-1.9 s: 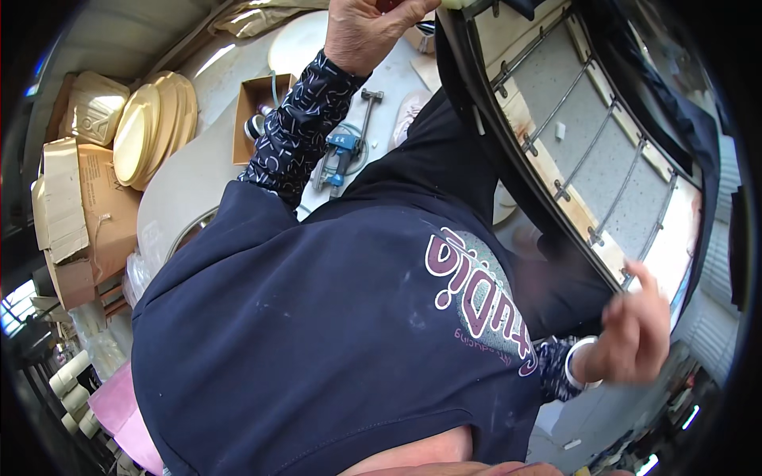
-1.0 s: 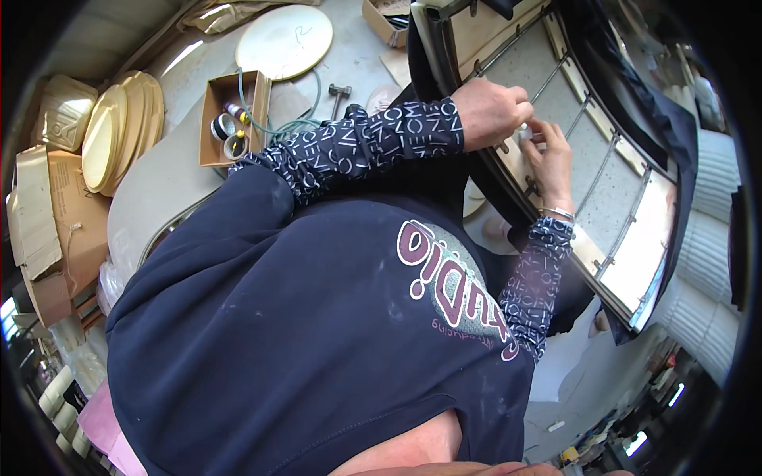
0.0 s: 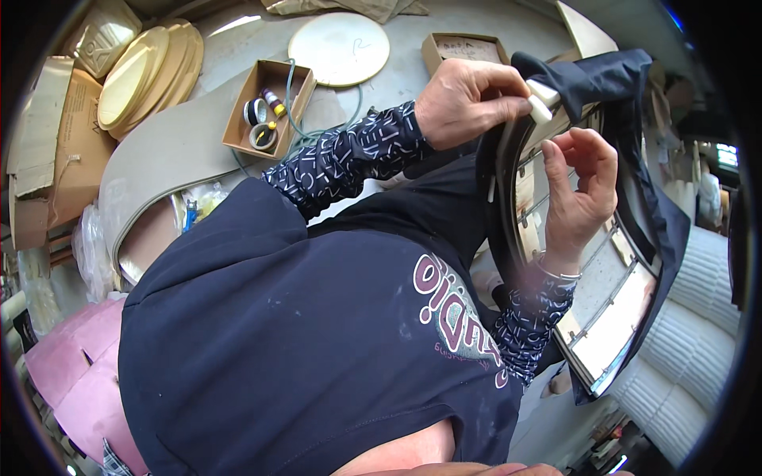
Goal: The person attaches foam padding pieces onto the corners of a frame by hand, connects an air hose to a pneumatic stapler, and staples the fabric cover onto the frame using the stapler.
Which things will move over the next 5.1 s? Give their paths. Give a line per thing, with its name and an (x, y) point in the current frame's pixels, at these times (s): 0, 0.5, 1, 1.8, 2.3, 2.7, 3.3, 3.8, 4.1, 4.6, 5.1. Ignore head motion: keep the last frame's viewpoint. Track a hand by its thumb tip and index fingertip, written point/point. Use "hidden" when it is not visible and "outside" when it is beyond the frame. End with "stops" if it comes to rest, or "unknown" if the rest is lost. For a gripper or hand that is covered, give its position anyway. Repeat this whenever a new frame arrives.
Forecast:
small white foam piece: (539, 109) (532, 89) (537, 96) stops
blue pneumatic stapler: (330, 165) (330, 165) (330, 165) (330, 165) (330, 165) (330, 165) (331, 163) (390, 67) (434, 70) (426, 68) (443, 73)
green air hose: (312, 131) (312, 131) (312, 131) (312, 131) (312, 131) (312, 131) (303, 159) (277, 136) (283, 128) (271, 133) (308, 153)
left hand: (525, 108)/(528, 103) (527, 106)/(519, 95) (524, 105)/(517, 89) (267, 121)/(266, 120) (291, 194)/(292, 194) (317, 177)/(319, 177) (337, 191)/(333, 179) (410, 113)/(400, 93) (400, 132)/(397, 137) (422, 118)/(436, 142) (359, 179)/(352, 166)
right hand: (546, 142)/(572, 132) (541, 108)/(557, 110) (540, 120)/(570, 106) (569, 209)/(569, 214) (584, 220)/(593, 219) (612, 217)/(603, 229) (442, 144)/(453, 155) (405, 85)/(399, 92) (466, 65)/(461, 74) (462, 61)/(461, 78) (479, 65)/(479, 81)

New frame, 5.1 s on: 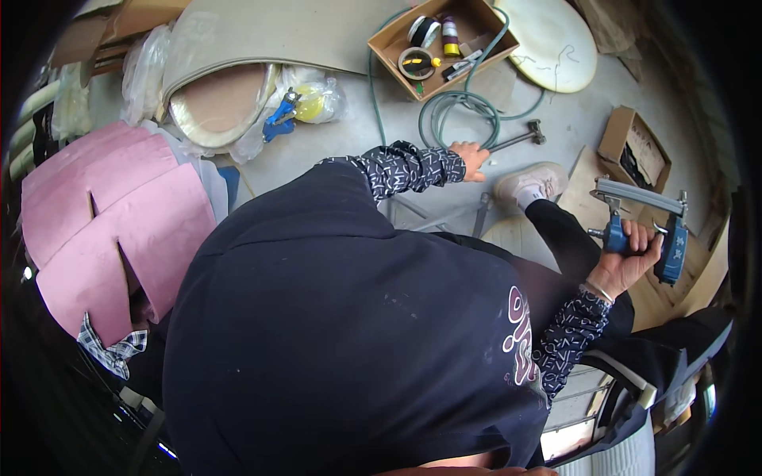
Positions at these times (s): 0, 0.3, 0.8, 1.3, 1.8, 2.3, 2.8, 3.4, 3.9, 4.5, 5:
blue pneumatic stapler: (644, 228) (646, 225) (640, 232) (632, 223) (576, 176) (538, 122) (500, 120) stops
blue glue spray gun with plastic-wrapped bottle: (298, 108) (298, 108) (300, 110) (320, 99) (485, 154) (478, 95) (610, 76) (639, 203) (637, 216) (647, 222) hidden
green air hose: (458, 121) (458, 121) (458, 121) (458, 121) (458, 121) (458, 121) (458, 121) (458, 121) (456, 130) (507, 142) (559, 188)
left hand: (483, 175)/(484, 157) (376, 137)/(373, 140) (298, 123)/(293, 112) (324, 93)/(322, 104) (428, 135)/(427, 131) (429, 166)/(420, 149) (492, 162)/(500, 161) (564, 225)/(579, 216) (463, 167)/(463, 165) (609, 223)/(607, 242) (668, 310)/(667, 311)
right hand: (662, 237)/(649, 244) (660, 233)/(652, 240) (657, 233)/(646, 240) (646, 221)/(637, 223) (576, 159)/(573, 162) (533, 115)/(525, 119) (526, 192)/(525, 182) (633, 220)/(637, 212) (648, 230)/(641, 234) (669, 245)/(655, 249) unknown

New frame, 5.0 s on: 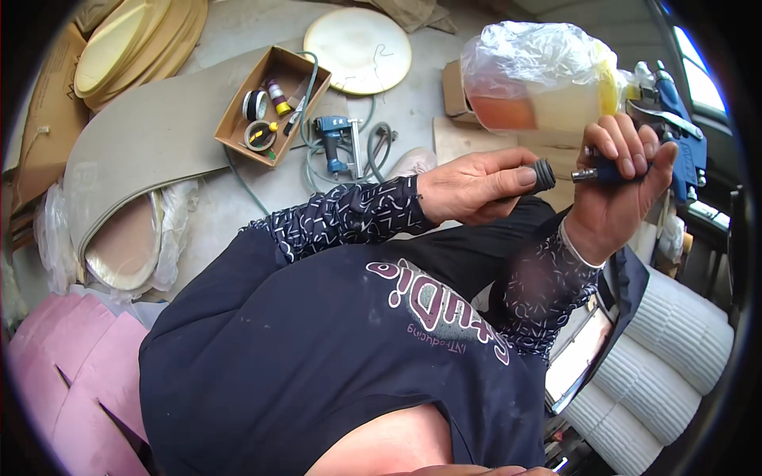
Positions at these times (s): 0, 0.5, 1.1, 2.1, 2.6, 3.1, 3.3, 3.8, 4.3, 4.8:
blue glue spray gun with plastic-wrapped bottle: (613, 105) (684, 150) (669, 134) (513, 115) (489, 130) (494, 135) (484, 129) (488, 129) (488, 133) (488, 135)
green air hose: (333, 167) (359, 227) (334, 202) (320, 143) (368, 132) (411, 98) (429, 78) (446, 78) (454, 85) (453, 102)
round cream seat disc: (357, 50) (357, 50) (357, 50) (357, 50) (357, 50) (357, 50) (357, 50) (357, 50) (400, 47) (390, 46)
left hand: (533, 173)/(546, 177) (620, 225)/(632, 189) (601, 197)/(609, 235) (468, 135)/(457, 132) (348, 93)/(349, 96) (361, 80)/(361, 79) (349, 74)/(348, 73) (346, 80)/(346, 80) (347, 85)/(346, 82) (353, 74)/(353, 81)
right hand: (679, 154)/(654, 162) (730, 250)/(698, 203) (710, 229)/(681, 199) (519, 125)/(515, 123) (490, 140)/(492, 142) (493, 149)/(495, 151) (485, 153)/(489, 152) stops

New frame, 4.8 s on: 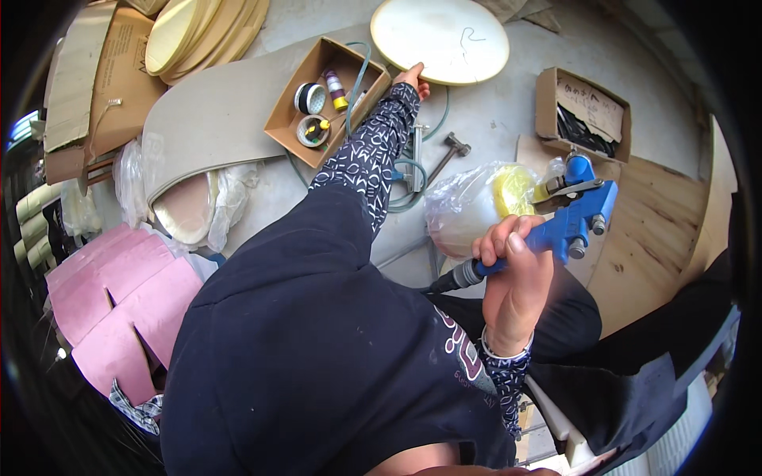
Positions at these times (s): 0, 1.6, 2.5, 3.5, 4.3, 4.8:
blue glue spray gun with plastic-wrapped bottle: (530, 205) (421, 166) (424, 152) (430, 153) (429, 155) (411, 166)
green air hose: (402, 186) (355, 146) (367, 198) (373, 194) stops
round cream seat disc: (439, 39) (499, 95) stops
left hand: (422, 65)/(423, 72) (427, 176)/(424, 149) (437, 147)/(414, 148) (432, 157)/(421, 153) (431, 159)/(421, 151) (416, 181)/(397, 146)
right hand: (514, 238)/(520, 231) (419, 240)/(433, 211) (433, 258)/(442, 246) (436, 255)/(443, 248) stops

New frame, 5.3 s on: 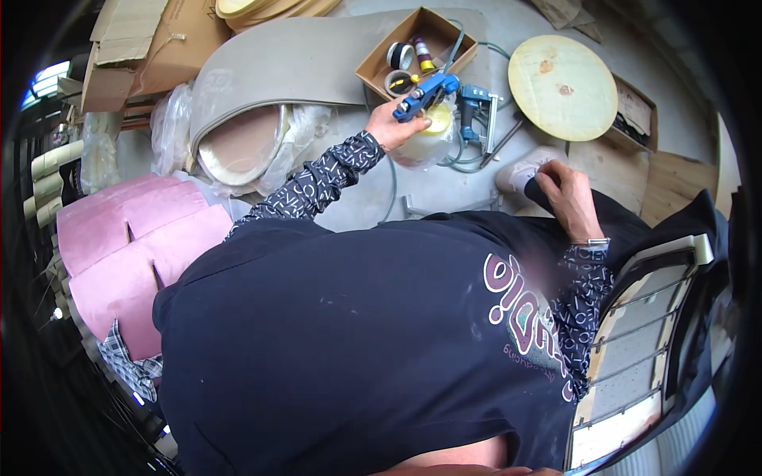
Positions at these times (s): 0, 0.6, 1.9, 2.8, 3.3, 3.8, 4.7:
blue glue spray gun with plastic-wrapped bottle: (431, 112) (641, 95) (683, 108) (336, 130) (307, 133) (336, 136) (336, 136)
green air hose: (458, 155) (446, 121) (444, 136) stops
left hand: (426, 124)/(418, 116) (640, 160)/(652, 100) (523, 140)/(521, 134) (375, 120)/(373, 107) (323, 148)/(314, 142) (319, 193)/(315, 200) (549, 182)/(546, 182)
right hand: (541, 174)/(543, 174) (659, 97)/(656, 96) (690, 122)/(672, 124) (476, 161)/(475, 135) (560, 198)/(566, 183) (585, 274)/(593, 269) (617, 314)/(622, 308)

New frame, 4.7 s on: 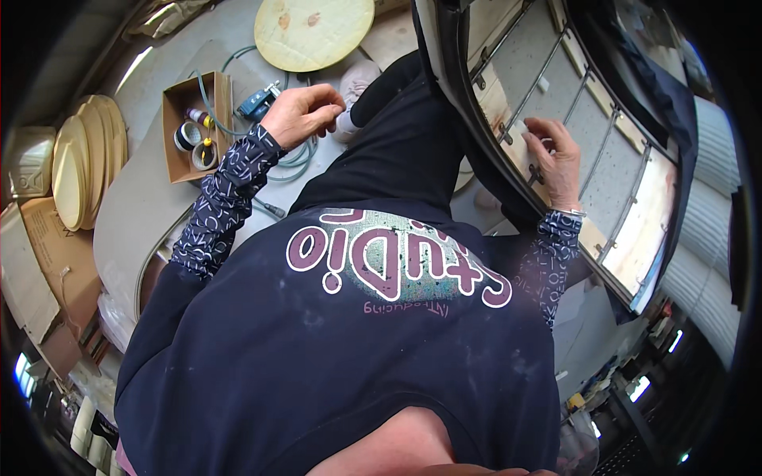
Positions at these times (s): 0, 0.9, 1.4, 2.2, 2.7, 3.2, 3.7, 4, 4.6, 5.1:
small white foam piece: (543, 84) (435, 129) (431, 114) (549, 20) outside outside outside outside outside outside
left hand: (337, 109)/(339, 111) (405, 149)/(410, 118) (390, 123)/(396, 120) (398, 31)/(420, 31) outside outside outside outside (411, 37)/(397, 7) (291, 33)/(288, 28)
right hand: (531, 133)/(531, 124) (429, 144)/(437, 123) (419, 132)/(422, 106) (519, 20)/outside outside outside outside outside/(542, 3) (459, 25)/(466, 31) (385, 102)/(391, 98)

